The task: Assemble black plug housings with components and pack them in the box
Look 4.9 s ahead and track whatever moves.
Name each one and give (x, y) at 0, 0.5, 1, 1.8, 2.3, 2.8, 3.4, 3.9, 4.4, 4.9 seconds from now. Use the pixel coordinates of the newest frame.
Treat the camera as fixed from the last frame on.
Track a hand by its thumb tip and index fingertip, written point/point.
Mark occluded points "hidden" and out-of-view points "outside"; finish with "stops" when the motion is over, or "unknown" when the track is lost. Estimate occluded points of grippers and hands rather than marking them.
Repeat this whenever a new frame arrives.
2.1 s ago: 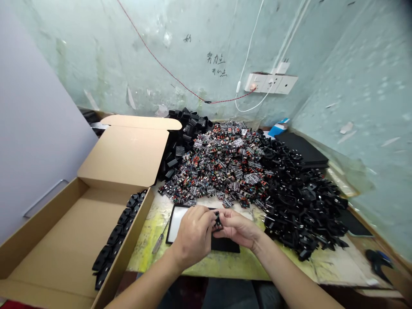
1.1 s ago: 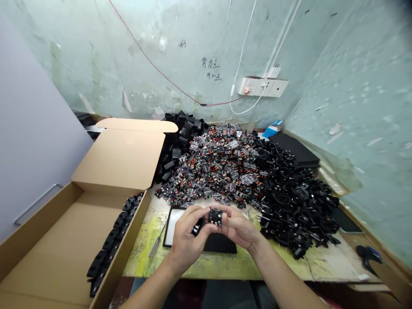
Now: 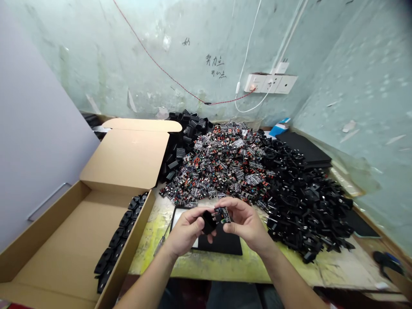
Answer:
black plug housing: (208, 222) (207, 225) (208, 226) (207, 226) (208, 225) (209, 222) (210, 215) (210, 210) (208, 210) (207, 219)
small circuit board: (222, 215) (216, 223) (216, 224) (216, 225) (215, 225) (214, 223) hidden hidden (210, 211) (208, 220)
left hand: (204, 220)/(213, 212) (203, 214)/(212, 216) (204, 214)/(213, 217) (205, 213)/(214, 217) (206, 213)/(214, 215) (204, 208)/(215, 209) (217, 210)/(218, 210) (212, 206)/(213, 201) (208, 209)/(213, 202) (204, 212)/(213, 208)
right hand: (223, 228)/(221, 207) (215, 236)/(215, 214) (214, 236)/(214, 214) (214, 236)/(214, 216) (215, 234)/(215, 216) (214, 231)/(213, 215) (216, 226)/(214, 206) (287, 198)/(288, 190) (288, 192)/(285, 190) (224, 207)/(218, 201)

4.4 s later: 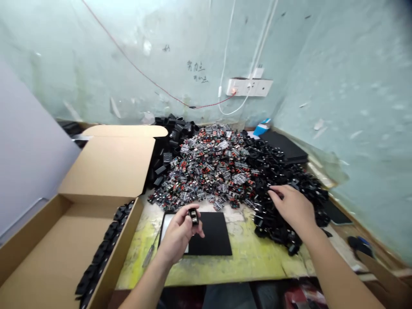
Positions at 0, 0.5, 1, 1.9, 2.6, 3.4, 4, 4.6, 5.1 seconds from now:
black plug housing: (193, 216) (192, 226) (189, 224) (196, 226) (194, 224) (195, 227) (193, 230) (197, 219) (198, 219)
small circuit board: (194, 217) (193, 227) (189, 225) hidden hidden hidden hidden hidden hidden
black plug cap with prongs: hidden (206, 218) (204, 219) (202, 221) (199, 220) (198, 218) (194, 218) hidden hidden
left hand: (192, 216)/(198, 208) (188, 219)/(199, 214) (185, 216)/(195, 212) (193, 216)/(198, 214) (201, 221)/(200, 217) (195, 208)/(198, 215) unknown
right hand: (270, 191)/(267, 189) (208, 212)/(204, 206) (202, 228)/(197, 210) (202, 232)/(199, 210) (205, 229)/(198, 212) (201, 231)/(201, 212) (197, 238)/(195, 215) (201, 222)/(201, 208) (200, 221)/(199, 211)

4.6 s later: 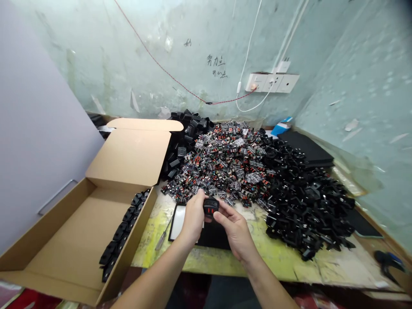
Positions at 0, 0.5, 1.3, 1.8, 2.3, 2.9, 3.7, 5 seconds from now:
black plug housing: (210, 209) (210, 209) (206, 214) (200, 219) (203, 218) (205, 226) (209, 222) (199, 218)
black plug cap with prongs: hidden hidden (210, 208) (203, 210) (207, 211) (209, 217) (212, 212) (203, 209)
left hand: (204, 187)/(211, 199) (204, 187)/(209, 204) (207, 199)/(210, 198) (200, 199)/(200, 202) (205, 201)/(200, 207) (202, 203)/(205, 209) (206, 216)/(210, 201) (196, 194)/(200, 203)
right hand: (215, 212)/(214, 199) (213, 211)/(212, 202) (209, 226)/(215, 203) (206, 230)/(208, 207) (206, 228)/(209, 209) (217, 223)/(210, 216) (220, 225)/(215, 218) (201, 229)/(207, 210)

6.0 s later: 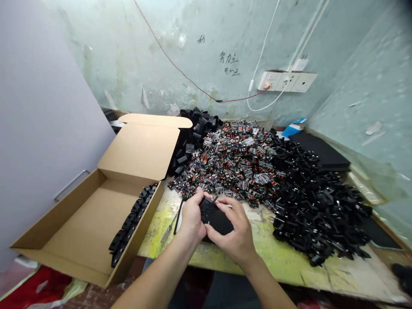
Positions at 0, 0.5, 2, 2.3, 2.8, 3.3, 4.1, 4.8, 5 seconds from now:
black plug housing: (207, 211) (216, 205) (215, 208) (214, 210) (215, 209) (217, 209) stops
black plug cap with prongs: (210, 202) hidden (217, 203) stops
small clear-handled screwdriver: (169, 229) (169, 229) (169, 229) (169, 229) (169, 229) (169, 229) (169, 229) (184, 210) (188, 205)
left hand: (202, 184)/(207, 197) (215, 193)/(216, 194) (217, 203)/(216, 195) (215, 201)/(216, 194) (215, 205)/(216, 192) (217, 212)/(216, 191) (223, 218)/(222, 196) (160, 223)/(168, 220) (183, 209)/(192, 205)
right hand: (210, 222)/(214, 205) (219, 211)/(222, 195) (226, 207)/(222, 203) (227, 208)/(221, 203) (228, 210)/(222, 205) (229, 215)/(226, 208) (229, 212)/(227, 205) (227, 208)/(224, 207) (228, 206)/(224, 204)

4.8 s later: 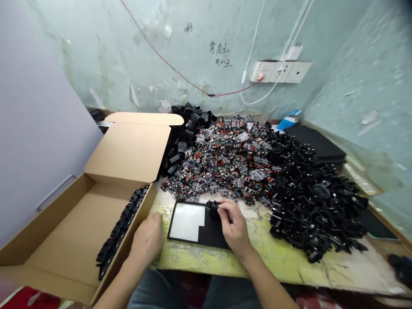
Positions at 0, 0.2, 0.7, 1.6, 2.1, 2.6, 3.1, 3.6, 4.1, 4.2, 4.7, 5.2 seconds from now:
small clear-handled screwdriver: (176, 215) (179, 210) (208, 200) (201, 206) (204, 200) (204, 202) (203, 203) (203, 201) (203, 202) (203, 202) (203, 202) (165, 195)
left hand: (152, 230)/(160, 226) (174, 214)/(184, 209) (207, 206)/(216, 198) (195, 209)/(203, 206) (196, 199)/(197, 204) (194, 203)/(198, 206) (195, 202)/(199, 208) (196, 201)/(203, 203) (194, 203)/(208, 199) (195, 202)/(208, 199) (196, 203)/(209, 200) (160, 210)/(166, 195)
right hand: (221, 210)/(218, 209) (222, 209)/(218, 206) (217, 213)/(222, 205) (217, 211)/(215, 202) (217, 212)/(215, 202) (217, 211)/(215, 203) (217, 211)/(215, 203) (217, 212)/(215, 203) (216, 212)/(216, 201) (216, 212)/(216, 201) (215, 212)/(215, 202) (216, 211)/(217, 204)

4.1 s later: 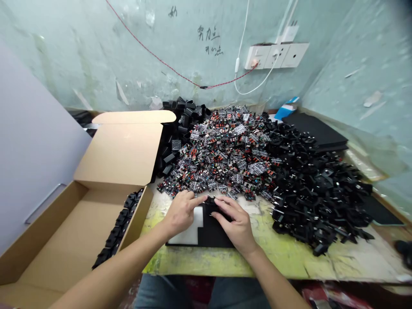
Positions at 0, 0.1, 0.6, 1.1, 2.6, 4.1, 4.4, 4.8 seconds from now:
black plug housing: (210, 207) (210, 207) (210, 208) (213, 208) (205, 217) (206, 221) (207, 222) (211, 219)
black plug cap with prongs: (210, 201) (210, 201) (210, 201) (212, 201) (207, 205) (205, 206) (205, 208) (214, 207)
small clear-handled screwdriver: (201, 203) (201, 203) (201, 202) (161, 198) (157, 223) stops
left hand: (192, 203)/(206, 198) (193, 202)/(206, 198) (194, 203)/(207, 199) (157, 214)/(162, 197) (207, 194)/(207, 199) (207, 199)/(212, 200) (208, 200)/(210, 201) (195, 201)/(207, 197)
right hand: (215, 212)/(214, 200) (215, 211)/(214, 200) (215, 212)/(214, 201) (216, 211)/(216, 203) (204, 232)/(212, 204) (208, 233)/(207, 204) (208, 234)/(207, 207) (217, 228)/(222, 208)

